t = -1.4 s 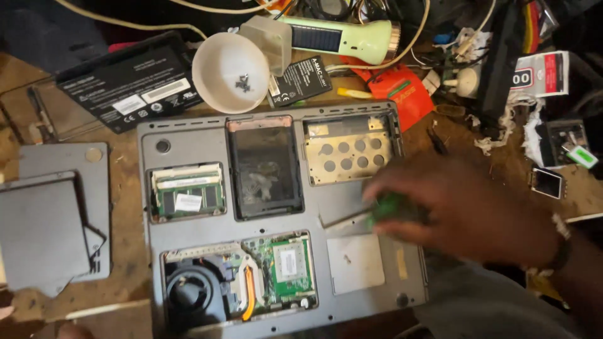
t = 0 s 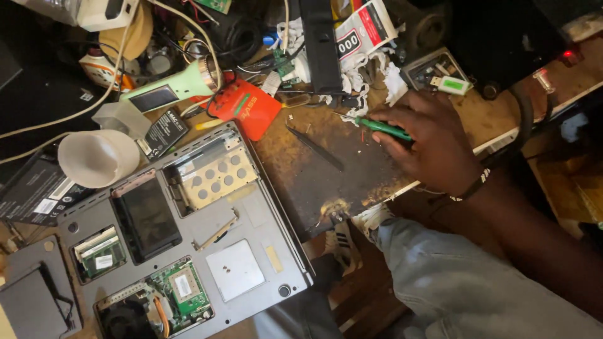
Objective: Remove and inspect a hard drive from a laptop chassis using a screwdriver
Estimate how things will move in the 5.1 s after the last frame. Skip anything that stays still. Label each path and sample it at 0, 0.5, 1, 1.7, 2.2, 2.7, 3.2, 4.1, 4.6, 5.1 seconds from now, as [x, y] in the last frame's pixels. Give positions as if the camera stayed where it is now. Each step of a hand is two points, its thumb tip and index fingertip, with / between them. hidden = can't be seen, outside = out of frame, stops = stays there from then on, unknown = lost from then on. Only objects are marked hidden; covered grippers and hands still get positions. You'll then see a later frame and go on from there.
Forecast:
green-handled screwdriver: [382, 127] [380, 128] [377, 135] [354, 153] stops
thin metal drive bracket: [217, 232] [217, 232] [217, 232] [218, 230] [137, 215] [156, 293] [124, 332] [127, 333] [135, 325] [138, 327]
right hand: [377, 135]/[369, 114] [376, 135]/[371, 117] [377, 139]/[361, 123] [217, 245]/[203, 228] [123, 255]/[116, 219] outside/[138, 307] outside outside outside outside/[119, 338]

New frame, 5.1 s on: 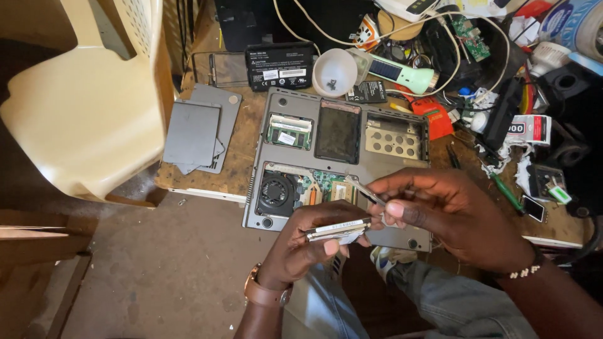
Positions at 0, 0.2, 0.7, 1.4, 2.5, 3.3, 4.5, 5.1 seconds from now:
laptop hard drive: [337, 232] [338, 232] [315, 218] [310, 209] [293, 195] [269, 186] [253, 173] [273, 188]
thin metal drive bracket: [369, 194] [367, 195] [375, 180] [384, 171] [382, 171] [452, 122] [446, 128] [446, 129]
left hand: [336, 243]/[377, 224] [337, 240]/[376, 225] [271, 212]/[350, 191] [302, 217]/[317, 151] [256, 188]/[305, 158] [239, 195]/[262, 142] [223, 180]/[231, 130] [240, 179]/[276, 145]
right hand: [391, 208]/[371, 191] [390, 208]/[370, 192] [398, 196]/[381, 175] [409, 184]/[382, 164] [395, 198]/[380, 173] [467, 153]/[458, 118] [463, 155]/[449, 122] [461, 159]/[449, 129]

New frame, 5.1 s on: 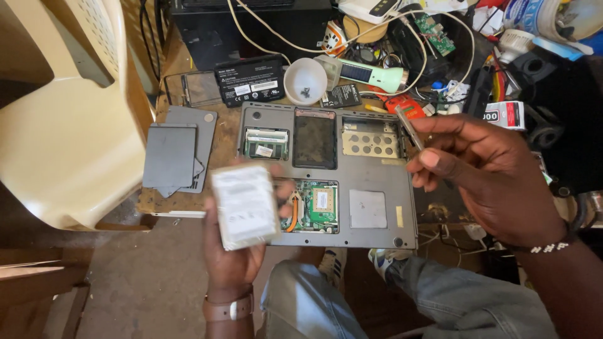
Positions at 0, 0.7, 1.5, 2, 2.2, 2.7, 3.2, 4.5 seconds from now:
laptop hard drive: [245, 206] [322, 241] [320, 244] [320, 243] [319, 244] [316, 243] [310, 215] [324, 211]
thin metal drive bracket: [410, 130] [349, 191] [342, 201] [360, 201] [358, 206] [361, 207] [379, 209] [366, 208]
left hand: [210, 201]/[246, 162] [296, 223]/[320, 165] [293, 226]/[319, 166] [291, 229]/[323, 170] [290, 226]/[323, 170] [289, 229]/[326, 171] [334, 242]/[296, 173] [342, 229]/[319, 177]
right hand: [427, 159]/[413, 129] [363, 203]/[355, 194] [361, 206]/[344, 194] [381, 199]/[372, 194] [384, 200]/[368, 198] [382, 194]/[355, 189] [385, 189]/[376, 180] [364, 190]/[355, 189]

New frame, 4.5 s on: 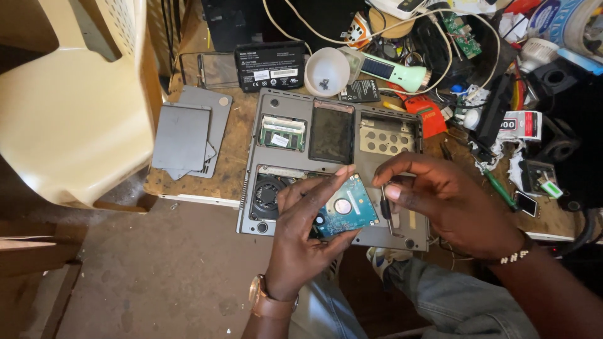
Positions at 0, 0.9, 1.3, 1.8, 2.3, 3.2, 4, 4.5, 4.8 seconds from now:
laptop hard drive: [345, 207] [346, 208] [344, 210] [346, 237] [353, 252] [362, 254] [350, 245] [342, 230] [340, 231]
thin metal drive bracket: [386, 207] [377, 203] [379, 199] [392, 220] [391, 233] [387, 237] [373, 229] [356, 212] [354, 211]
left hand: [361, 227]/[344, 172] [360, 228]/[350, 177] [361, 235]/[343, 175] [329, 214]/[360, 193] [342, 226]/[362, 230] [348, 235]/[367, 235] [342, 229]/[351, 208] [327, 222]/[332, 200] [326, 221]/[331, 198]
right hand: [387, 189]/[376, 187] [378, 183]/[366, 181] [384, 175]/[373, 171] [390, 193]/[377, 194] [381, 205]/[366, 213] [373, 213]/[358, 217] [362, 203]/[363, 198] [375, 231]/[368, 209] [369, 229]/[361, 206]

